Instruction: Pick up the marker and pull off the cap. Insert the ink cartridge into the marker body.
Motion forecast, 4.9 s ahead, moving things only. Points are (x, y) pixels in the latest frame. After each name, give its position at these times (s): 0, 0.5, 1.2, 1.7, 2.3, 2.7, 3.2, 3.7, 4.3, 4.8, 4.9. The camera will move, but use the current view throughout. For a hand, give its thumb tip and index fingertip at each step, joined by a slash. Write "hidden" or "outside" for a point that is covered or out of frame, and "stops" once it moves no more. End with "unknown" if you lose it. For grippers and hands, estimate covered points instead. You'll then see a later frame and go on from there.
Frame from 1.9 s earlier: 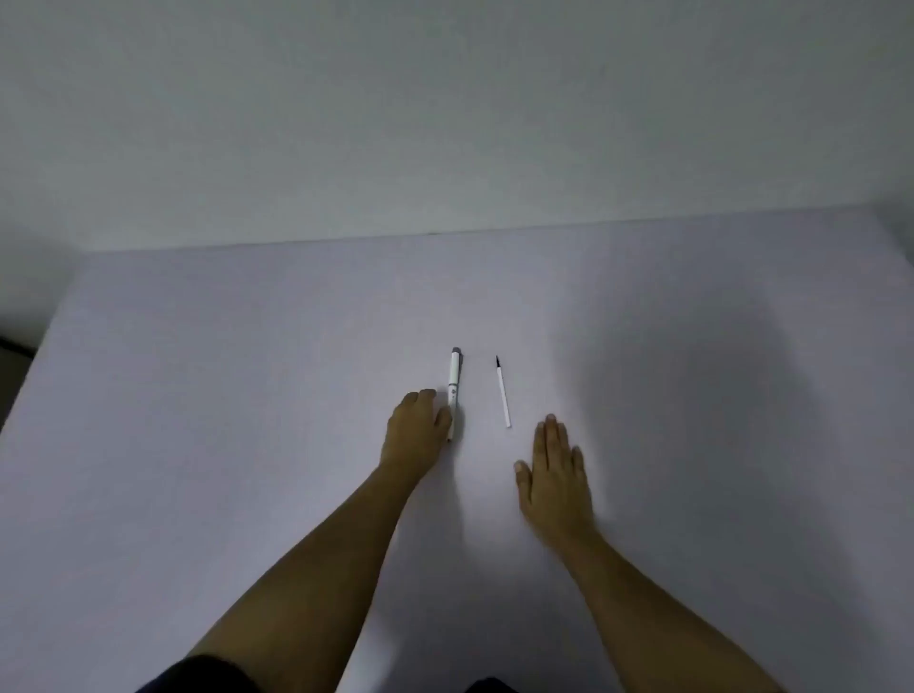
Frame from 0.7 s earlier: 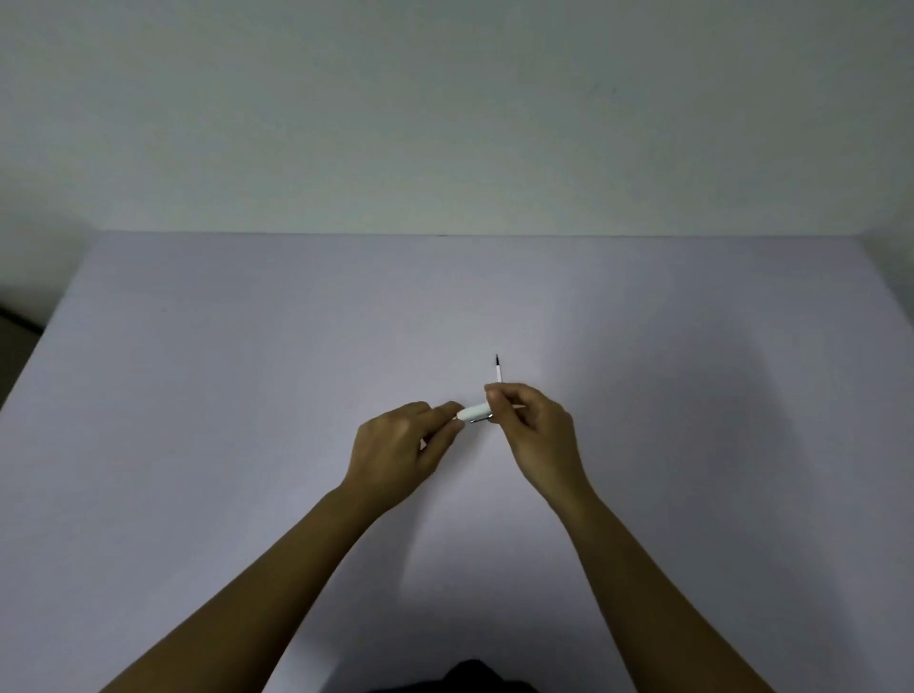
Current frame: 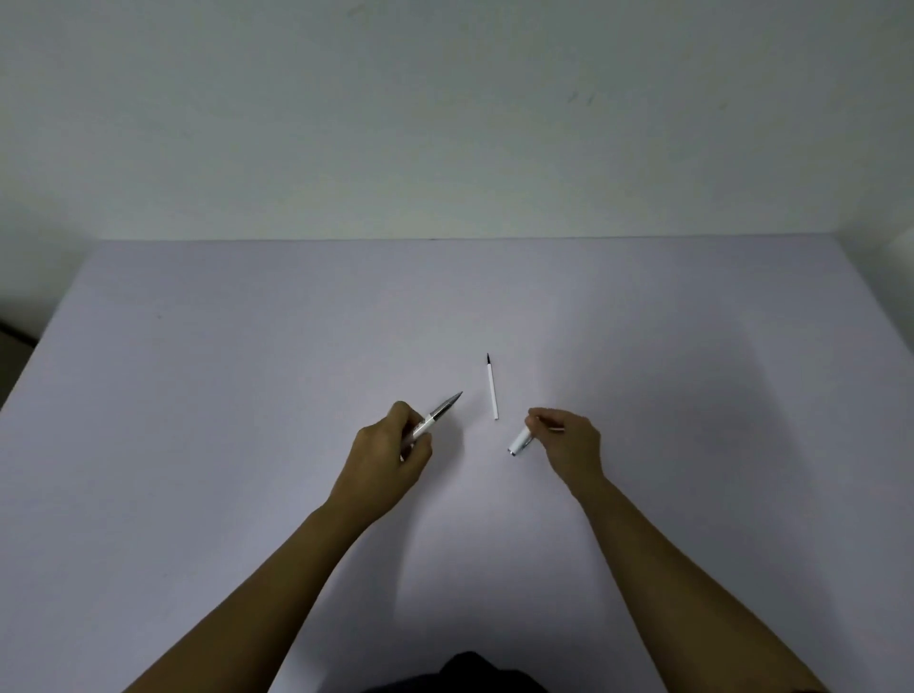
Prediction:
white marker body: (416, 432) (424, 434) (438, 434) (429, 427) (435, 439) (430, 437) (435, 439) (438, 436) (443, 438) stops
silver cone tip: (447, 404) (453, 408) (483, 421) (483, 411) (495, 423) (493, 419) (491, 424) (488, 419) (493, 420) (508, 394) (504, 383)
left hand: (424, 434)/(420, 432) (433, 434)/(435, 429) (440, 441)/(441, 432) (431, 430)/(423, 439) (439, 453)/(413, 444) (432, 450)/(411, 443) (437, 449)/(416, 444) (442, 449)/(420, 441) (447, 451)/(426, 442) (449, 451)/(424, 451) (446, 452)/(420, 460)
right hand: (530, 420)/(530, 416) (518, 426)/(526, 429) (487, 402)/(488, 421) (470, 424)/(463, 408) (474, 435)/(474, 435) (473, 432)/(471, 413) (481, 427)/(481, 420) (486, 416)/(492, 420) (490, 419)/(497, 424) (499, 396)/(508, 382) (496, 385)/(508, 370)

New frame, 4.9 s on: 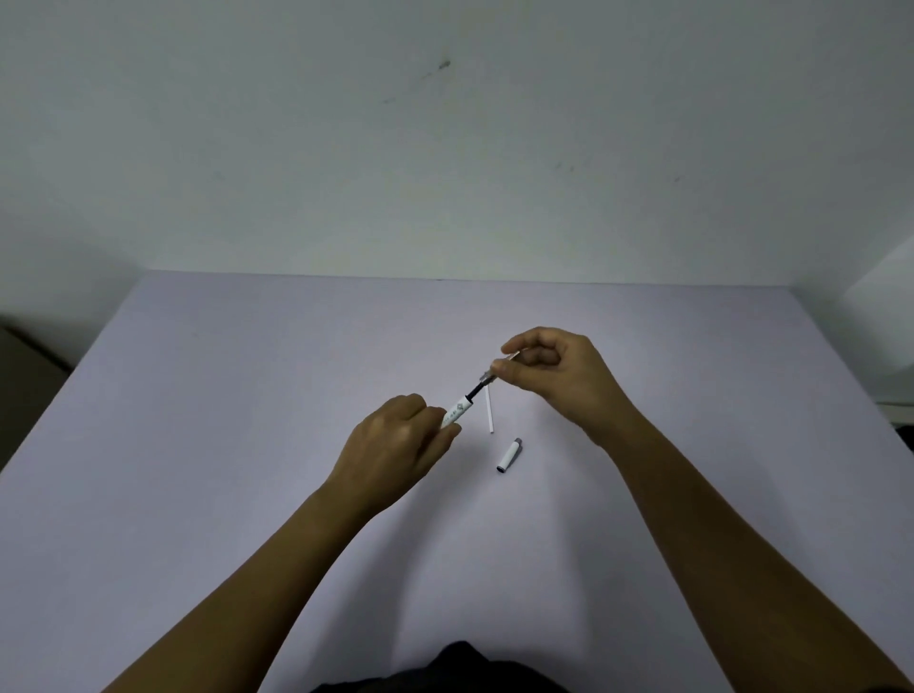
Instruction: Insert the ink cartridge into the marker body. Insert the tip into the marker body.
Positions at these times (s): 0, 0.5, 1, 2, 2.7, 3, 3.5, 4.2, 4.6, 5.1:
white marker body: (450, 416) (439, 407) (436, 398) (447, 400) (438, 386) (439, 388) (442, 389) (434, 399) (442, 398) (444, 381)
silver cone tip: (498, 367) (532, 371) (520, 460) (529, 461) stops
white ink cartridge: (488, 404) (488, 404) (488, 404) (488, 404) (488, 404) (488, 404) (486, 408) (481, 348) (488, 345) (470, 347)
clear black-and-yellow ink cartridge: (474, 391) (458, 379) (453, 371) (470, 362) (507, 397) (505, 405) hidden hidden (508, 386) (508, 386)
left hand: (450, 427)/(428, 435) (440, 424)/(419, 434) (439, 410)/(418, 421) (448, 416)/(429, 423) (440, 402)/(422, 411) (444, 399)/(425, 408) (447, 402)/(427, 411) (440, 409)/(418, 422) (448, 410)/(426, 420) (453, 390)/(430, 398)
right hand: (492, 365)/(502, 356) (537, 374)/(536, 366) (518, 449)/(529, 452) (475, 337)/(469, 338) (496, 375)/(507, 383) (492, 375)/(507, 382) (485, 395)/(494, 387) (483, 335)/(487, 329) (491, 333)/(495, 325) (472, 333)/(474, 332)

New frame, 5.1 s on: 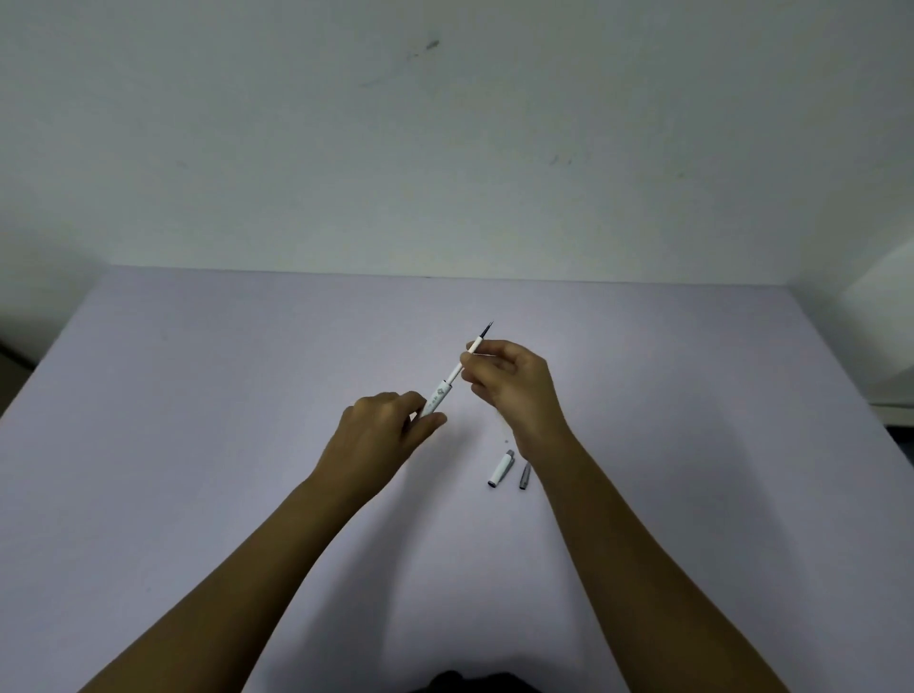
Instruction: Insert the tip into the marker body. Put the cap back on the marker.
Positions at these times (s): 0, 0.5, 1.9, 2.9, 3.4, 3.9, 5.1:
silver cone tip: (526, 476) (526, 476) (501, 351) (489, 375) (475, 392) stops
white ink cartridge: (461, 364) (456, 364) (460, 380) (463, 393) hidden hidden hidden
left hand: (442, 414)/(417, 421) (423, 415)/(411, 418) (419, 429)/(409, 430) (416, 427)/(410, 429) (414, 415)/(412, 414) (407, 407)/(397, 415) (410, 412)/(400, 425)
right hand: (463, 351)/(465, 350) (466, 341)/(459, 359) (515, 344)/(517, 337) (495, 369)/(500, 363) (482, 394)/(479, 388) (472, 388)/(470, 387) (463, 397)/(468, 386)

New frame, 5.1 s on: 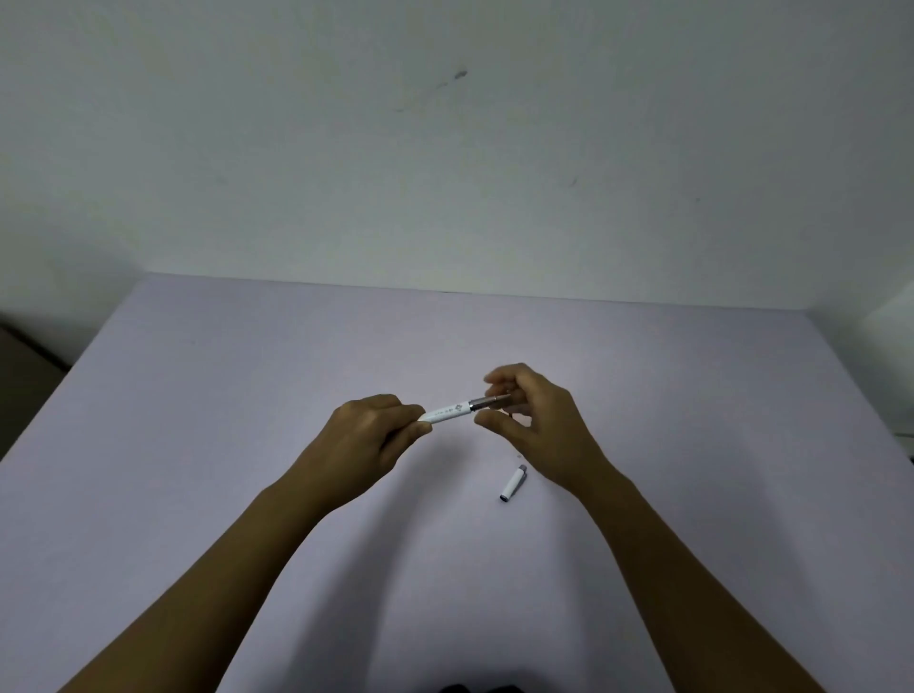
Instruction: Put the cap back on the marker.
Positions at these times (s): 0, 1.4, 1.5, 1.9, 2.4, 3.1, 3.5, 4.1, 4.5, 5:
white marker body: (440, 414) (446, 416) (445, 415) (451, 414) (447, 410) (446, 410) (445, 406) (432, 392) (434, 400) (419, 390)
white marker cap: (513, 484) (513, 484) (513, 484) (513, 484) (513, 484) (513, 484) (513, 484) (516, 482) (513, 398) (520, 353)
silver cone tip: (490, 402) (489, 407) (492, 405) (492, 407) (489, 401) (498, 401) (492, 397) (484, 381) (483, 387) (469, 371)
left hand: (428, 422)/(418, 433) (432, 422)/(423, 430) (433, 423)/(423, 431) (438, 421)/(428, 424) (431, 419)/(426, 418) (433, 417)/(428, 417) (433, 414)/(425, 415) (421, 400)/(413, 403) (422, 408)/(416, 415) (411, 401)/(401, 411)
right hand: (479, 409)/(485, 398) (491, 397)/(492, 408) (487, 406)/(488, 405) (487, 405)/(489, 403) (490, 393)/(489, 397) (484, 402)/(486, 400) (513, 364)/(505, 356) (514, 476)/(527, 476) (518, 386)/(518, 386) (529, 344)/(532, 348)

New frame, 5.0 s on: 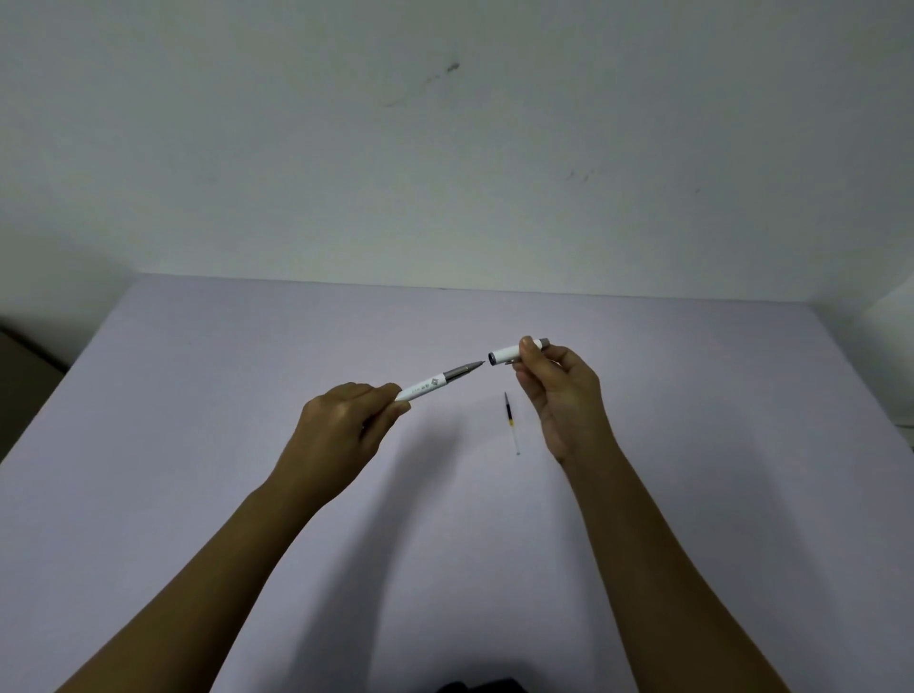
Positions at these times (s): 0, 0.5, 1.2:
white marker body: (414, 390) (431, 387) (454, 442)
white marker cap: (516, 351) (489, 364) (462, 416)
left hand: (405, 402)/(397, 411) (416, 402)/(408, 407) (458, 454)/(444, 478)
right hand: (525, 342)/(529, 346) (492, 358)/(502, 359) (524, 476)/(540, 457)

